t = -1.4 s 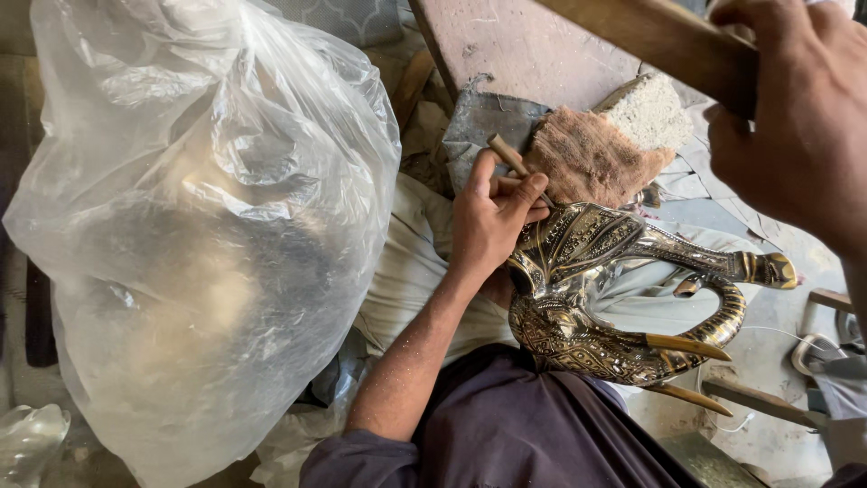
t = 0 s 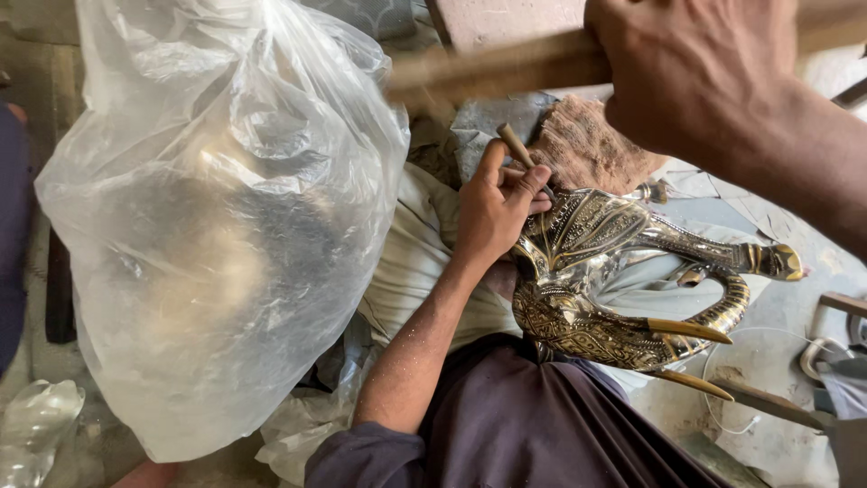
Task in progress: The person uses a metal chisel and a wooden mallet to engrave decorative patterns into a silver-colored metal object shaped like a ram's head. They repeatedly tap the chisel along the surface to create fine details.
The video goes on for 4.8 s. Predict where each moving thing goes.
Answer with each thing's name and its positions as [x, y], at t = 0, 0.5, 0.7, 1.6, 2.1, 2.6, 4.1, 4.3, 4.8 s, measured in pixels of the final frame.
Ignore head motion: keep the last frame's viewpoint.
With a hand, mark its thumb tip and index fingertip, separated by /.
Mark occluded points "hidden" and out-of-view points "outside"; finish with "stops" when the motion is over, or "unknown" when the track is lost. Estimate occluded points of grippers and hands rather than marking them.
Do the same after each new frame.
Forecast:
wooden stick mallet: [637, 52] [667, 82] [669, 86] [669, 90] [634, 101] [673, 117] [622, 151] [586, 154] [589, 170]
small metal chisel: [524, 157] [529, 164] [527, 163] [525, 173] [522, 178] [522, 183] [513, 211] [512, 213] hidden
left hand: [546, 172]/[532, 164] [546, 175]/[532, 169] [547, 177]/[532, 171] [544, 185]/[528, 179] [542, 189]/[528, 187] [540, 190]/[526, 189] [534, 212]/[523, 216] [529, 213]/[521, 217] [531, 222]/[522, 219]
right hand: [650, 42]/[662, 48] [677, 69]/[669, 56] [683, 72]/[673, 58] [652, 84]/[665, 73] [649, 93]/[674, 90] [639, 112]/[656, 97] [610, 145]/[606, 102] [610, 156]/[605, 112] [597, 167]/[609, 142]

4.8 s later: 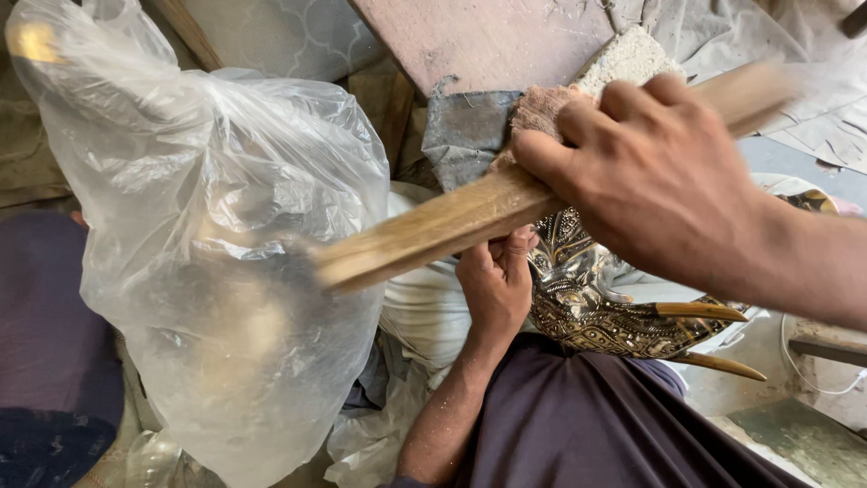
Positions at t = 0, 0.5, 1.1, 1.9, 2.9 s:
wooden stick mallet: [555, 182] [516, 229] [636, 173] [588, 195] [683, 142]
left hand: [525, 231]/[518, 228] [532, 237]/[525, 239] [529, 241]/[518, 238] [535, 245]/[526, 244] [568, 228]/[582, 197]
right hand: [563, 177]/[570, 149] [568, 183]/[556, 158] [560, 193]/[577, 168] [580, 188]/[587, 168] [700, 163]/[735, 152]

